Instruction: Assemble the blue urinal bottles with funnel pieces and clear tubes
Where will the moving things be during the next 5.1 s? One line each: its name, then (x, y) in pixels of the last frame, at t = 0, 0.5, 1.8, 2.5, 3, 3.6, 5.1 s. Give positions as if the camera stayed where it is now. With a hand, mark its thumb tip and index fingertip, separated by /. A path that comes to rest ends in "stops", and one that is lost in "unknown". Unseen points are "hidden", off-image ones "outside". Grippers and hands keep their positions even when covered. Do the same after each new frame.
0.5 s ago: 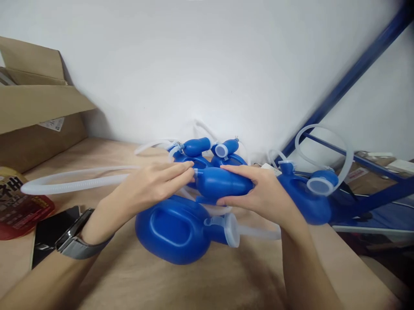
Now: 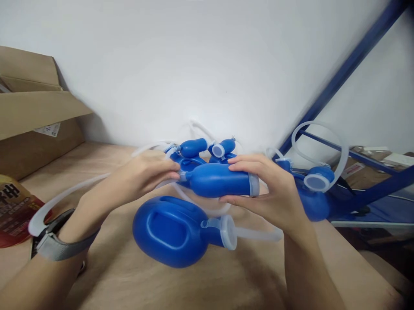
blue funnel piece: (219, 180) (226, 174) (245, 172) (205, 200) (192, 177) (193, 182) (194, 187)
clear corrugated tube with connector cap: (81, 186) (77, 185) (75, 174) (100, 171) stops
translucent lid with strap: (254, 185) (263, 174) (287, 175) (232, 188) hidden hidden hidden
white plastic ring insert: hidden hidden hidden hidden (210, 170) (207, 177) (226, 183)
left hand: (178, 176)/(178, 179) (186, 177)/(192, 158) (180, 173)/(171, 178) (214, 210)/(217, 170) (201, 185)/(196, 151) (200, 193)/(197, 165) (192, 196)/(204, 176)
right hand: (219, 195)/(224, 170) (224, 184)/(248, 162) (239, 171)/(270, 157) (215, 179)/(220, 189) (222, 175)/(227, 178) (213, 198)/(216, 206) (226, 189)/(232, 193)

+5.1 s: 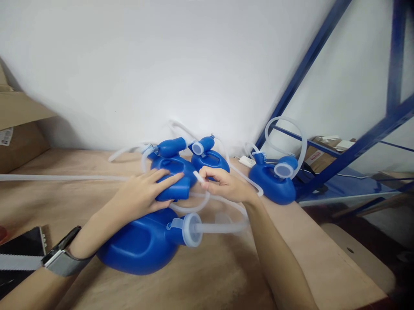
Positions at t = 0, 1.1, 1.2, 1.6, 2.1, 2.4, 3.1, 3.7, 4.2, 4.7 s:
blue urinal bottle: (139, 242) (139, 242) (139, 242) (137, 253) (138, 254) (141, 252) (143, 250) (142, 249) (142, 250) (141, 254)
blue funnel piece: (169, 185) (151, 191) (137, 200) stops
clear corrugated tube with connector cap: (65, 177) (65, 177) (65, 177) (65, 177) (65, 177) (65, 177) (80, 179) (76, 177) stops
white plastic ring insert: (199, 178) hidden hidden hidden hidden hidden (219, 212) stops
left hand: (170, 195)/(182, 174) (161, 195)/(163, 192) (165, 201)/(170, 194) (163, 270)/(176, 213) (168, 269)/(175, 226) (170, 268)/(183, 213) (165, 265)/(179, 209) (169, 261)/(180, 209) (168, 263)/(183, 209) (172, 264)/(182, 209)
right hand: (198, 184)/(206, 187) (191, 225)/(182, 219) (190, 222)/(183, 221) (178, 219)/(181, 226) (167, 217)/(177, 223) (205, 182)/(200, 209) (231, 230)/(234, 210) (192, 219)/(205, 221) (195, 217)/(205, 219) (195, 230)/(206, 223)

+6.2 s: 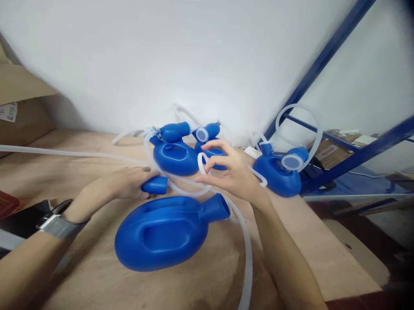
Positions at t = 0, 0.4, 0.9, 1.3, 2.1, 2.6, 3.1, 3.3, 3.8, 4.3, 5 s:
blue urinal bottle: (163, 233) (163, 233) (163, 233) (163, 233) (163, 233) (163, 238) (164, 236) (163, 238) (163, 239) (158, 241) (157, 238)
blue funnel piece: (149, 184) (172, 164) (182, 175) (163, 167) (135, 197) (133, 196) (133, 196) (133, 196) (133, 196) (133, 196) (138, 192)
translucent lid with strap: hidden hidden hidden hidden hidden hidden hidden hidden hidden (237, 195) (214, 162)
white plastic ring insert: hidden hidden hidden hidden (238, 185) (225, 210) stops
white plastic ring insert: (202, 164) (205, 166) (214, 177) (186, 166) (167, 178) (157, 184) stops
left hand: (152, 192)/(160, 178) (182, 179)/(189, 147) (192, 192)/(198, 157) (169, 178)/(169, 157) (163, 189)/(169, 174) (189, 239)/(203, 203) (189, 236)/(201, 206) (188, 233)/(202, 207) (189, 229)/(193, 203) (188, 225)/(194, 203) (147, 187)/(143, 184)
right hand: (194, 181)/(207, 178) (196, 188)/(195, 150) (181, 198)/(190, 154) (208, 179)/(200, 139) (236, 192)/(240, 196) (212, 214)/(206, 199) (203, 213)/(203, 198) (203, 215)/(203, 194) (214, 222)/(228, 178) (245, 194)/(241, 202) (215, 165)/(216, 144)

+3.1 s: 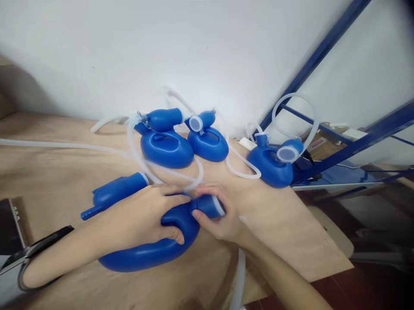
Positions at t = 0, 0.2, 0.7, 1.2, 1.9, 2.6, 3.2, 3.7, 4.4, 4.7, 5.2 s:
blue urinal bottle: (151, 239) (150, 241) (149, 243) (142, 247) (138, 250) stops
blue funnel piece: (117, 191) (117, 191) (117, 191) (117, 191) (122, 188) (167, 153) (165, 185) (139, 241) (134, 171) (127, 169) (121, 162)
translucent lid with strap: hidden hidden hidden (232, 190) (209, 155) (222, 147) (208, 172) (202, 186) (169, 123) (164, 118) (155, 106)
left hand: (180, 235)/(194, 202) (178, 231)/(195, 203) (180, 227)/(184, 199) (179, 223)/(186, 199) (133, 181)/(129, 178) (184, 173)/(201, 139) (187, 191)/(187, 155) (173, 180)/(200, 169) (143, 125)/(169, 155) (137, 117)/(162, 144) (133, 110)/(155, 129)
right hand: (195, 211)/(195, 195) (195, 212)/(196, 191) (207, 220)/(224, 172) (240, 189)/(235, 197) (210, 158)/(211, 134) (238, 149)/(220, 128) (187, 202)/(170, 145) unknown

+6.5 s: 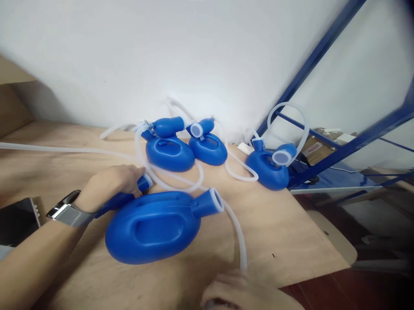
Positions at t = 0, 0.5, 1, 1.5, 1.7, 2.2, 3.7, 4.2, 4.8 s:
clear corrugated tube with connector cap: hidden (71, 160) (79, 160) (97, 159) (105, 158) (106, 159) (95, 159) stops
left hand: (140, 193)/(144, 174) (173, 228)/(184, 188) (178, 230)/(187, 193) (180, 232)/(192, 200) (178, 229)/(193, 203) (180, 234)/(192, 194) (194, 199)/(192, 205) (200, 200)/(191, 195) (202, 209)/(197, 203)

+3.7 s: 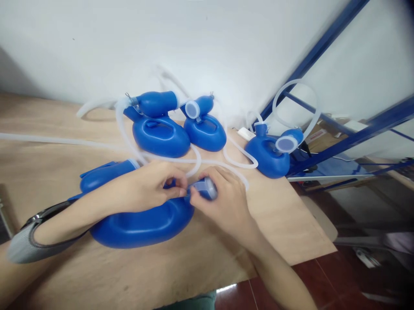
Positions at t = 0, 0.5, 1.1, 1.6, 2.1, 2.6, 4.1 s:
blue urinal bottle: (144, 218) (144, 218) (143, 226) stops
blue funnel piece: (105, 177) (105, 177) (105, 177) (105, 177) (117, 176) (30, 139) (233, 122)
clear corrugated tube with connector cap: (61, 140) (61, 141) (62, 140) (54, 141) (26, 140) outside (140, 124)
translucent lid with strap: (134, 164) (134, 164) (134, 164) (134, 164) (136, 166) (22, 99) hidden
left hand: (186, 190)/(184, 196) (192, 192)/(183, 185) (194, 201)/(189, 194) (195, 197)/(188, 191) (117, 179)/(117, 168) (78, 146)/(65, 125) (130, 145)/(138, 121)
right hand: (196, 188)/(198, 184) (193, 198)/(212, 171) (205, 213)/(222, 205) (209, 213)/(220, 205) (239, 173)/(236, 167) (99, 191)/(110, 179) (260, 102)/(249, 107)

